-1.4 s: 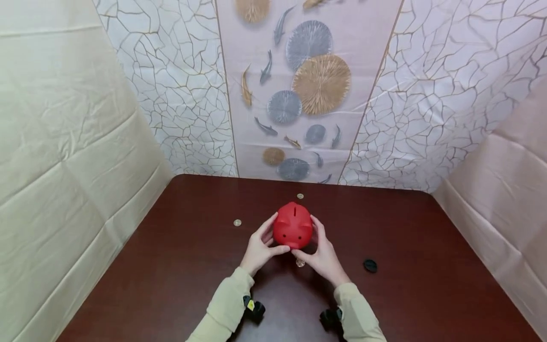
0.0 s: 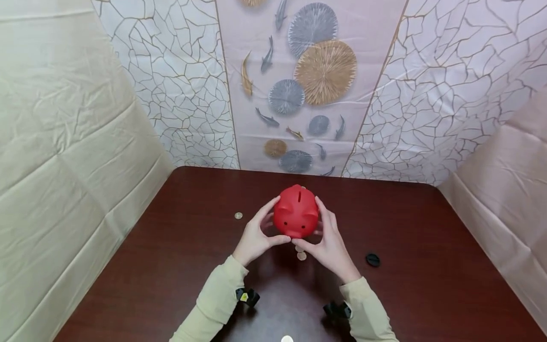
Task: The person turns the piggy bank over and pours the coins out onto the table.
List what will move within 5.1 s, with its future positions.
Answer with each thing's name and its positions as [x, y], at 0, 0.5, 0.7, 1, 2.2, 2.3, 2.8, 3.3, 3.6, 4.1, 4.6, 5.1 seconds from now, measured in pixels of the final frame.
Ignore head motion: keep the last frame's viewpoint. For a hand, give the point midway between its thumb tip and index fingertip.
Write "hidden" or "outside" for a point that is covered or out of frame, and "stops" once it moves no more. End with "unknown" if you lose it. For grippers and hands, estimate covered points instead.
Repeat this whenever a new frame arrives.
red piggy bank: [296, 212] [292, 223] [292, 219] [291, 220] [292, 219] [293, 219] [293, 223] [294, 221] [292, 221] [289, 243] [294, 213] [295, 198]
left hand: [291, 216] [288, 221] [287, 223] [287, 223] [288, 225] [289, 220] [289, 223] [288, 221] [287, 216] [288, 223] [288, 206] [288, 203]
right hand: [310, 219] [304, 222] [304, 225] [304, 225] [305, 228] [305, 223] [305, 225] [306, 225] [307, 220] [306, 228] [310, 211] [311, 207]

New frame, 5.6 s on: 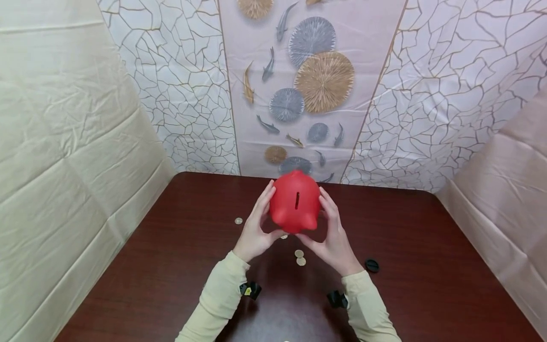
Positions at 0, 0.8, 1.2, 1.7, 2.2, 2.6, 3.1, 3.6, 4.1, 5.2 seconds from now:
red piggy bank: [295, 201] [299, 210] [296, 212] [297, 203] [296, 209] [291, 219] [292, 220] [292, 224] [310, 224] [336, 242]
left hand: [288, 209] [292, 219] [292, 212] [290, 211] [290, 216] [289, 220] [289, 221] [288, 225] [308, 224] [334, 243]
right hand: [314, 215] [315, 220] [311, 214] [311, 214] [309, 220] [304, 223] [305, 225] [304, 227] [321, 227] [345, 245]

